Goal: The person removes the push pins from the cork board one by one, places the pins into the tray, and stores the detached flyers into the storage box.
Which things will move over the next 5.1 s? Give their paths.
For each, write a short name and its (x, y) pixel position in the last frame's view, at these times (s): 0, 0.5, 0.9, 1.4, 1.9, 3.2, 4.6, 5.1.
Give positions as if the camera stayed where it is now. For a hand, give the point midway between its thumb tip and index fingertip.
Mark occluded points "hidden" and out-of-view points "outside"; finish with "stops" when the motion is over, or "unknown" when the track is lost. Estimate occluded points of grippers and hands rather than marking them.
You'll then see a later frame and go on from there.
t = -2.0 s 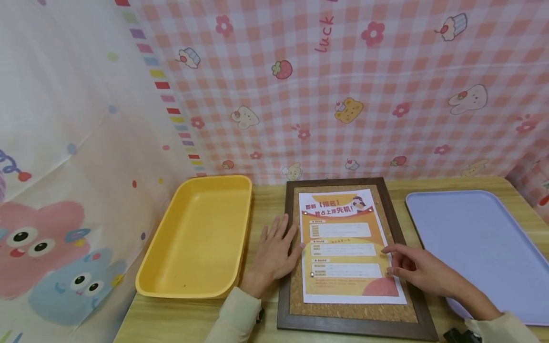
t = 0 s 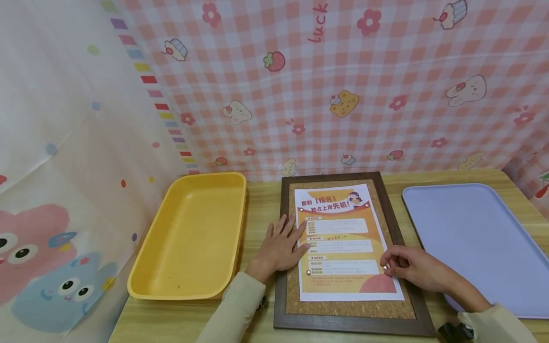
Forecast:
right hand: (376, 264) (376, 264) (377, 263) (378, 263) (378, 263) (380, 264) (408, 246) (424, 241)

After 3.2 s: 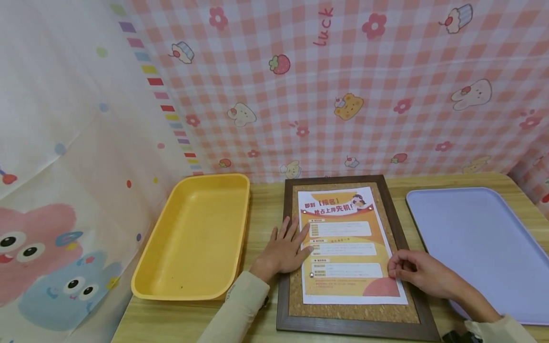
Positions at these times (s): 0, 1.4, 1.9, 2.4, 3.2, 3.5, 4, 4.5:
right hand: (384, 267) (412, 250) (428, 245) (432, 241) (432, 246) stops

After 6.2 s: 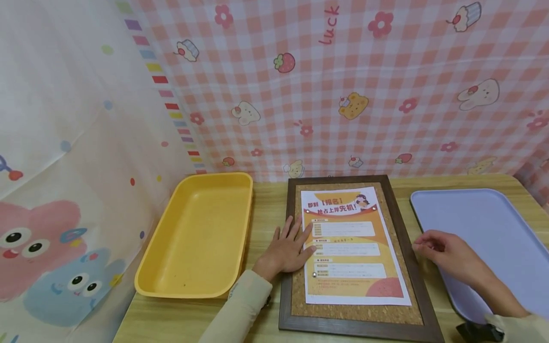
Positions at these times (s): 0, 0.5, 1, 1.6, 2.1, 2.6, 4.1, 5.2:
right hand: (405, 243) (383, 246) (359, 253) (334, 262) (320, 264) (311, 269) stops

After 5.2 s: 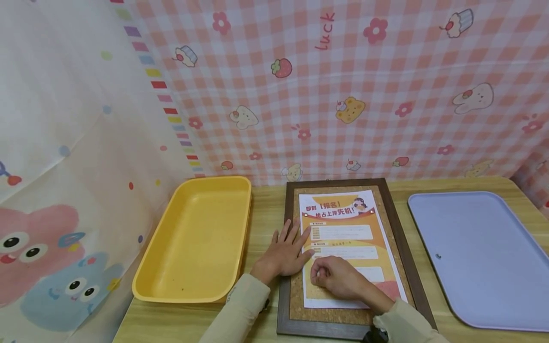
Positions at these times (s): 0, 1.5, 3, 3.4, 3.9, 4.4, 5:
right hand: (312, 275) (321, 274) (400, 238) (416, 235) (425, 238) (429, 243) (432, 246)

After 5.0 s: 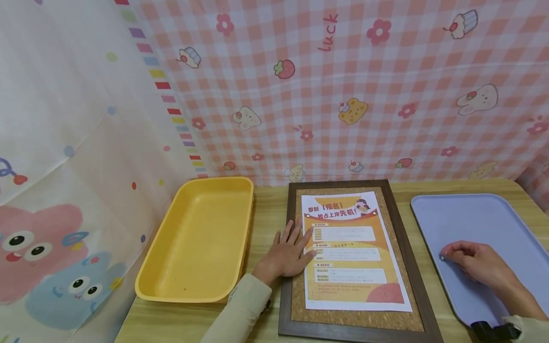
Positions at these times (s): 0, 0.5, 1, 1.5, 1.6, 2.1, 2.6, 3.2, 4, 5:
right hand: (435, 248) (434, 249) (437, 246) (440, 242) (439, 239) (411, 223) (393, 216) (375, 212) (368, 208) (368, 210)

